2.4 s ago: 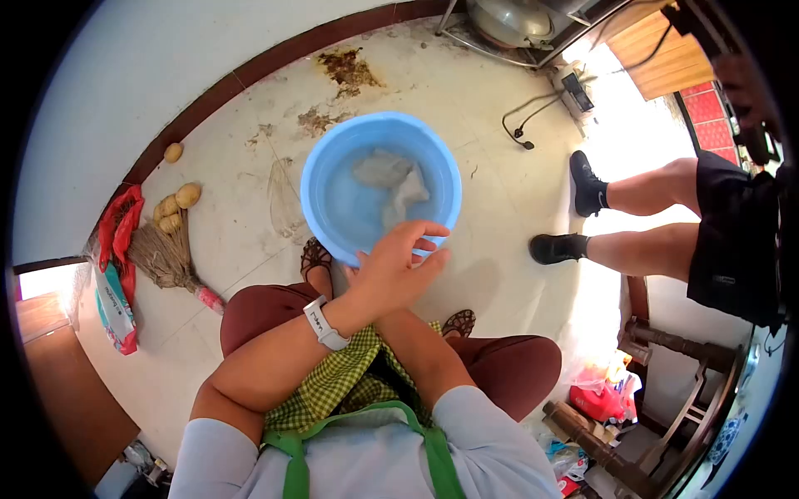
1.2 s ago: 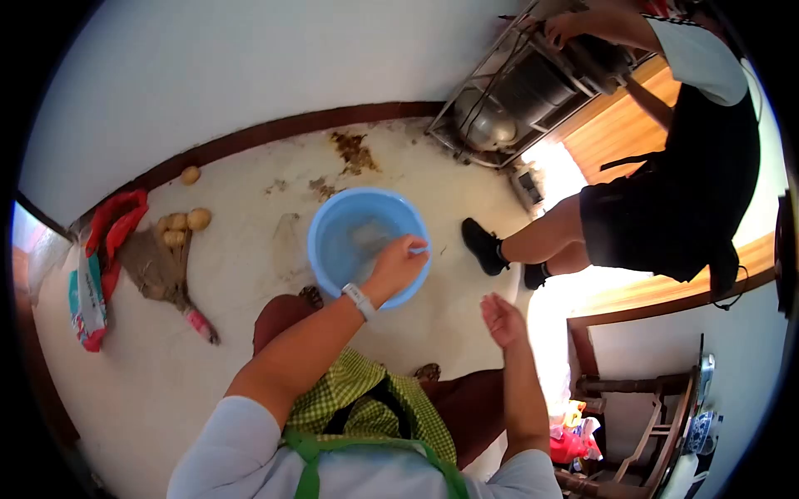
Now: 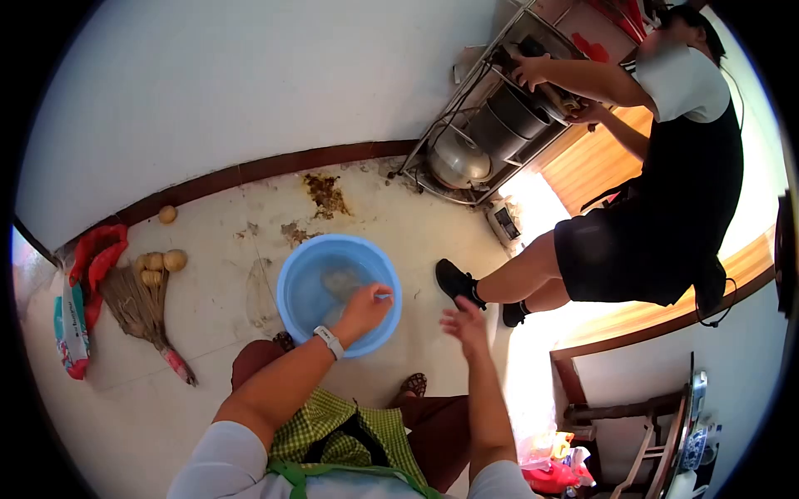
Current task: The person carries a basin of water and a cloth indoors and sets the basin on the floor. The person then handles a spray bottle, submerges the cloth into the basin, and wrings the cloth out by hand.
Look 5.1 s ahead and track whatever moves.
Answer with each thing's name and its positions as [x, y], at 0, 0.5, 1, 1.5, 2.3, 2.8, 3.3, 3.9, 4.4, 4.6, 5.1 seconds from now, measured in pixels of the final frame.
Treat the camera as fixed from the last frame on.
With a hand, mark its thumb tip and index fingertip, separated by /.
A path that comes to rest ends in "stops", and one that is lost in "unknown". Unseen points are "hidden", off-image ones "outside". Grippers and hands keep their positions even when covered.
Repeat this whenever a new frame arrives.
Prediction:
left hand: [390, 297]/[389, 291] [370, 284]/[368, 278] stops
right hand: [462, 301]/[468, 286] [556, 149]/[578, 128] [579, 147]/[594, 120] [588, 155]/[597, 127] [574, 159]/[596, 129] [566, 169]/[586, 135] [552, 182]/[570, 145] [559, 217]/[577, 185] [551, 228]/[568, 196] [550, 229]/[564, 198] [541, 230]/[551, 199]

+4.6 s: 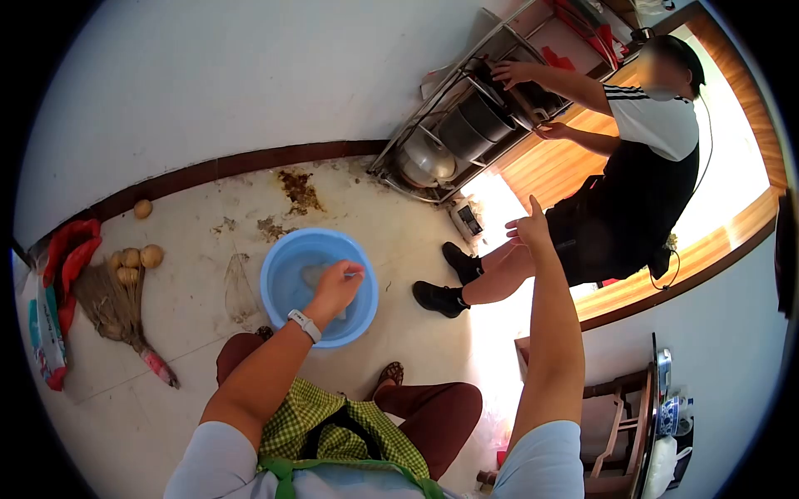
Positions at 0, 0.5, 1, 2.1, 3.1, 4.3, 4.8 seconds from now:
left hand: [359, 272]/[359, 268] [362, 271]/[360, 267] [363, 272]/[363, 268] [361, 273]/[360, 268] [355, 277]/[363, 278] [345, 285]/[346, 284] [363, 333]/[359, 327]
right hand: [520, 220]/[532, 194] [513, 221]/[521, 195] [509, 232]/[516, 206] [485, 259]/[493, 234] [455, 361]/[462, 344] [457, 353]/[454, 344] [459, 357]/[456, 350]

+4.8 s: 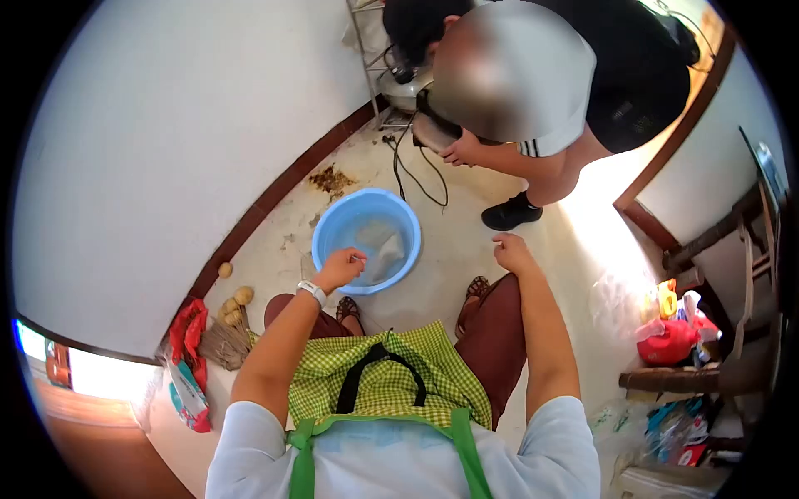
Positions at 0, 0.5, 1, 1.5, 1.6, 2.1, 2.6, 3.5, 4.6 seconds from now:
round black electric griddle with cord: [437, 122] [437, 122] [437, 122] [437, 122] [437, 122] [437, 122] [418, 141] [476, 199] [483, 203]
left hand: [364, 259]/[365, 256] [398, 247]/[402, 249] [390, 219]/[393, 220] [393, 239]/[393, 235] [390, 243]/[390, 239] [383, 246]/[386, 238] [395, 244]/[398, 234] [394, 254]/[395, 248] [398, 255]/[400, 249]
right hand: [498, 243]/[494, 237] [503, 242]/[498, 236] [493, 244]/[490, 244] [479, 228]/[478, 231] [477, 223]/[476, 225] [473, 200]/[473, 207] [484, 196]/[484, 196] [541, 240]/[540, 239] [544, 237]/[541, 248]

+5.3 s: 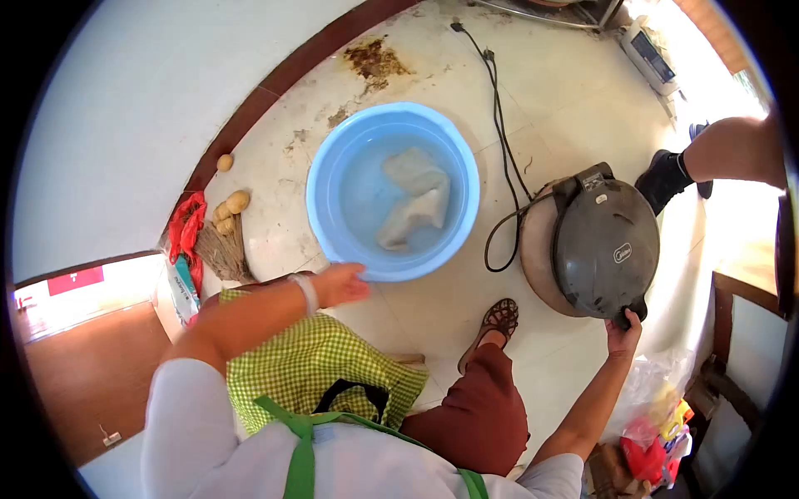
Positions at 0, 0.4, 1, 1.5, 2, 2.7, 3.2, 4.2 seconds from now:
blue plastic basin: [392, 191] [392, 190] [375, 178] [355, 184] stops
round black electric griddle with cord: [595, 246] [592, 251] [578, 249] stops
white and green spray bottle: hidden hidden outside outside [573, 195] [555, 382] [536, 334] [560, 344]
left hand: [361, 263]/[363, 271] [390, 261]/[398, 263] [341, 237]/[351, 241] [299, 199]/[314, 189] [389, 349]/[368, 245] [411, 468]/[465, 429] [457, 357]/[471, 335] [456, 384]/[468, 367]
right hand: [628, 306]/[627, 295] [614, 317]/[614, 307] [619, 338]/[631, 341] [550, 270]/[608, 224] [366, 286]/[422, 248] [465, 492]/[521, 470] [549, 340]/[551, 341] [588, 353]/[584, 354]

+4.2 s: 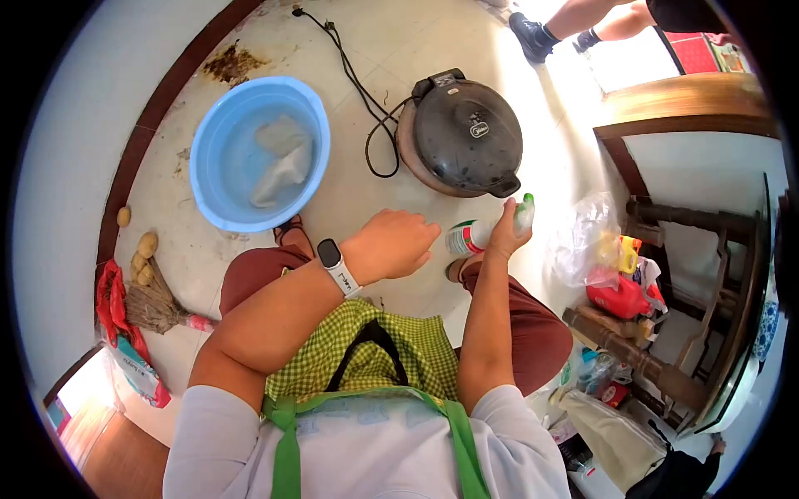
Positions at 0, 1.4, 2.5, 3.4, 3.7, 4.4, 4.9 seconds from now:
white and green spray bottle: [487, 230] [456, 202] [492, 188] [464, 178] [459, 213] [453, 253] [433, 209]
left hand: [422, 251]/[423, 233] [418, 249]/[419, 233] [417, 249]/[418, 232] [417, 240]/[413, 224] [411, 242]/[406, 228] [417, 251]/[414, 236] [405, 244]/[401, 230]
right hand: [511, 196]/[509, 201] [438, 174]/[448, 179] [502, 151]/[509, 149] [447, 165]/[454, 166] [448, 195]/[453, 195] [467, 220]/[471, 222] [433, 194]/[437, 197]

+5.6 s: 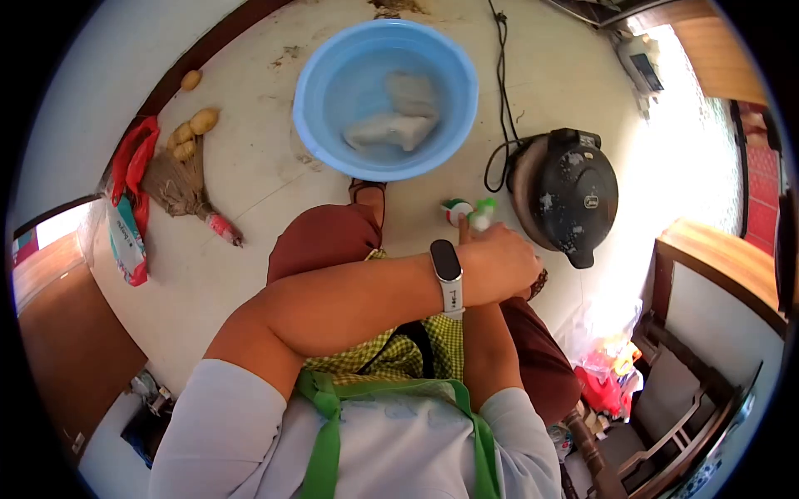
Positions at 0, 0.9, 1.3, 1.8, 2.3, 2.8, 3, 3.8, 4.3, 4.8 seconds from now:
grey-white cloth: [401, 117] [401, 117] [401, 117] [401, 117] [401, 115] [420, 99] [403, 95] [373, 60] [395, 70] [339, 61]
white and green spray bottle: [468, 213] [561, 287] [556, 304] stops
left hand: [513, 269]/[513, 263] [515, 275]/[516, 262] [516, 276]/[516, 263] [525, 274]/[528, 264] [516, 194]/[516, 176] [375, 61]/[382, 60] [354, 82]/[365, 92] [364, 48]/[377, 48] [375, 41]/[384, 44] unknown
right hand: [475, 228]/[478, 222] [548, 292]/[553, 293] [557, 297]/[558, 303] [491, 209]/[495, 196] [398, 144]/[409, 123] [438, 85]/[432, 85] [438, 68]/[430, 67] [350, 52]/[368, 52] [402, 25]/[397, 33] [315, 59]/[333, 33]

